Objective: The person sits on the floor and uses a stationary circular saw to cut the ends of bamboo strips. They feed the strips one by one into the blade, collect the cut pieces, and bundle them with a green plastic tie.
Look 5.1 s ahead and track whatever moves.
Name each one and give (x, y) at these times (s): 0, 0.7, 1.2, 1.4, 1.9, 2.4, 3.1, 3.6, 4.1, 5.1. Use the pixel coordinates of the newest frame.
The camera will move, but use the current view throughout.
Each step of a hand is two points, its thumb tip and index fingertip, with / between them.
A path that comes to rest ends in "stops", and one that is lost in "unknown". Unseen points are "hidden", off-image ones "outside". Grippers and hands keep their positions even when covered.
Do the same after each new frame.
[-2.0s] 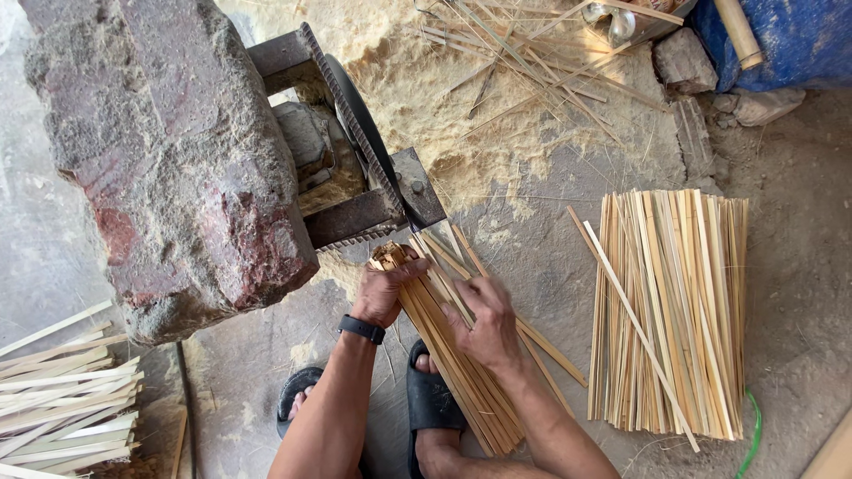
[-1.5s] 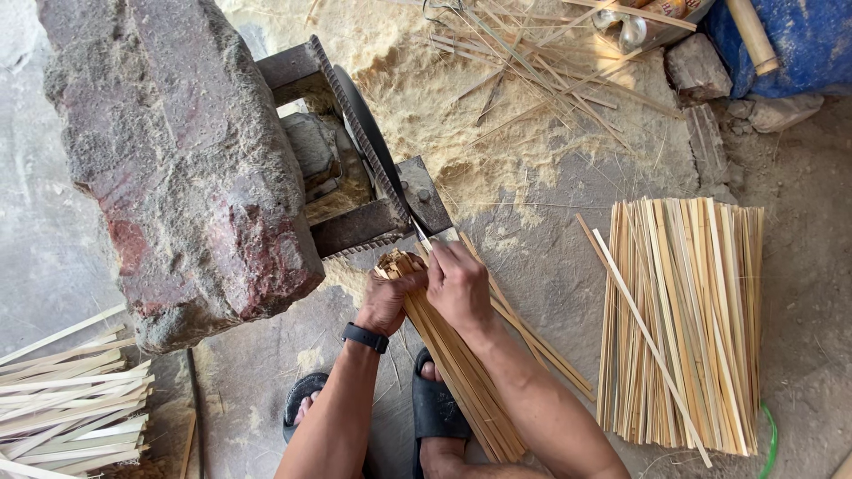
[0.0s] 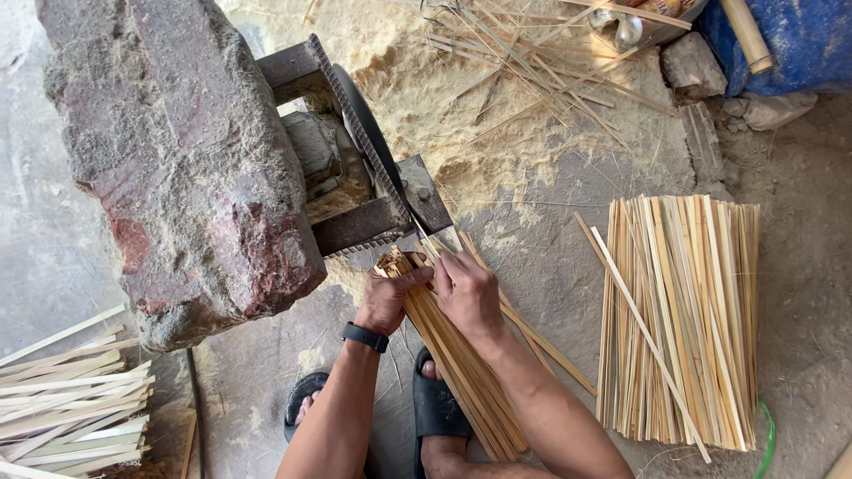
thin bamboo strip: (477, 313) (485, 328) hidden hidden hidden hidden hidden hidden hidden hidden
right hand: (441, 264)/(441, 258) (456, 283)/(452, 274) (453, 293)/(458, 278) (452, 294)/(451, 282) (449, 275)/(448, 264) (459, 290)/(458, 285) (461, 303)/(465, 290) (439, 264)/(438, 261) (451, 274)/(448, 267) (443, 267)/(444, 256)

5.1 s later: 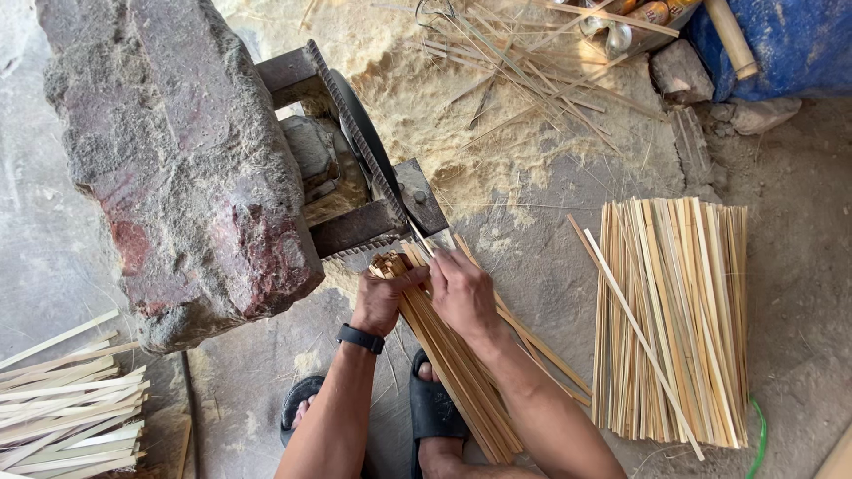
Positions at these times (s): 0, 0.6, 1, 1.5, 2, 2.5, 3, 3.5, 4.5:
right hand: (440, 266)/(440, 255) (451, 281)/(446, 276) (445, 278)/(446, 271) (442, 265)/(438, 253) (451, 301)/(451, 292) (439, 265)/(436, 267) (453, 299)/(455, 284) (434, 260)/(433, 250) (431, 254)/(428, 249)

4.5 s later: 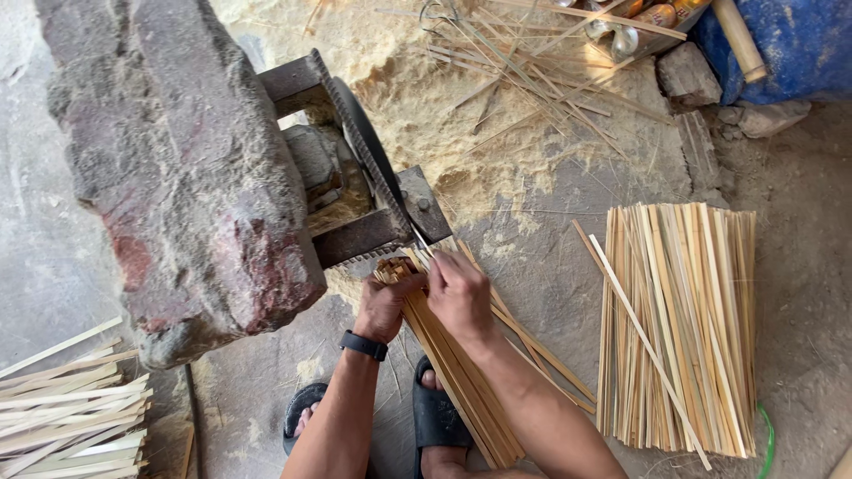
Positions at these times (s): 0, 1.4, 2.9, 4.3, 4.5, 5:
right hand: (435, 260)/(431, 255) (449, 319)/(448, 314) (462, 305)/(465, 290) (452, 287)/(455, 278) (452, 313)/(453, 298) (439, 269)/(434, 259)

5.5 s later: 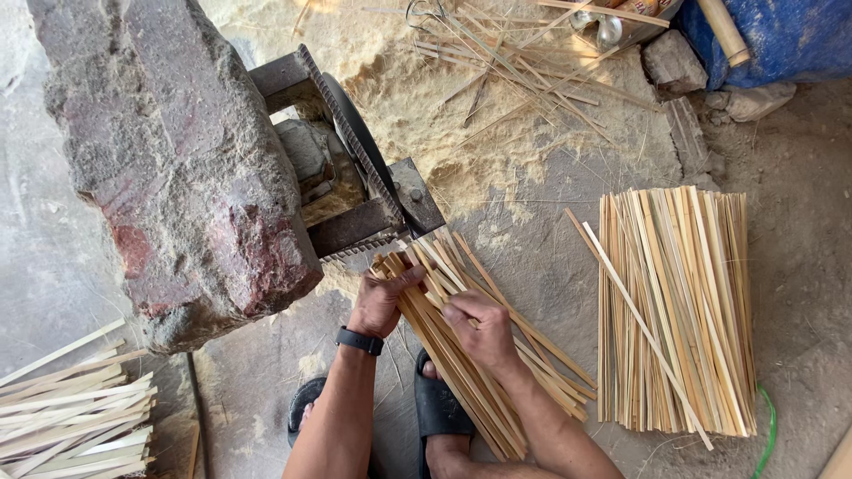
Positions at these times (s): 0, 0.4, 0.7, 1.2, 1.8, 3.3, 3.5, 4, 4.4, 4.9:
right hand: (448, 307)/(447, 300) (442, 268)/(440, 260) (445, 270)/(442, 266) (440, 267)/(437, 259) (453, 301)/(450, 291) (443, 268)/(439, 262) (439, 265)/(437, 257) (459, 296)/(457, 282) (438, 271)/(437, 256) (455, 282)/(452, 270)

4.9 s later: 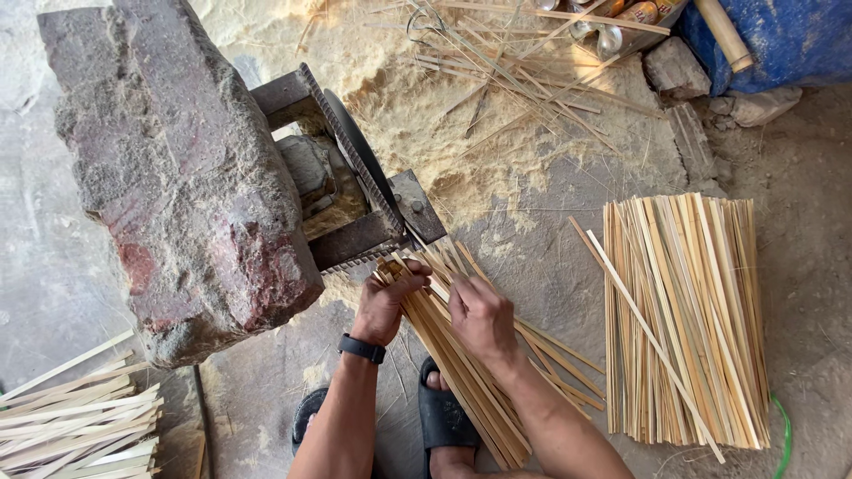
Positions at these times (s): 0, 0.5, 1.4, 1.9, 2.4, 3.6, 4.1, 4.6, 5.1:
right hand: (456, 289)/(453, 278) (457, 303)/(460, 287) (453, 316)/(454, 298) (437, 270)/(433, 272) (450, 295)/(448, 284) (448, 278)/(444, 278) (450, 289)/(450, 278) (456, 309)/(464, 295) (438, 270)/(436, 263)

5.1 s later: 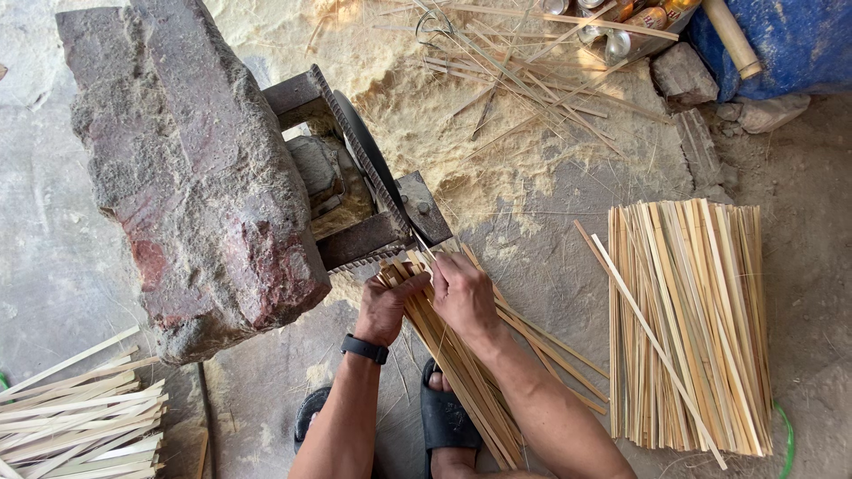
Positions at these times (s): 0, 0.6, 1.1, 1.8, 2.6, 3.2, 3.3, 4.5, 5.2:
right hand: (438, 267)/(435, 260) (462, 303)/(458, 291) (437, 271)/(436, 277) (437, 271)/(437, 260) (440, 271)/(438, 260) (457, 312)/(457, 294) (460, 302)/(459, 287) (467, 284)/(463, 274) (460, 288)/(459, 273)

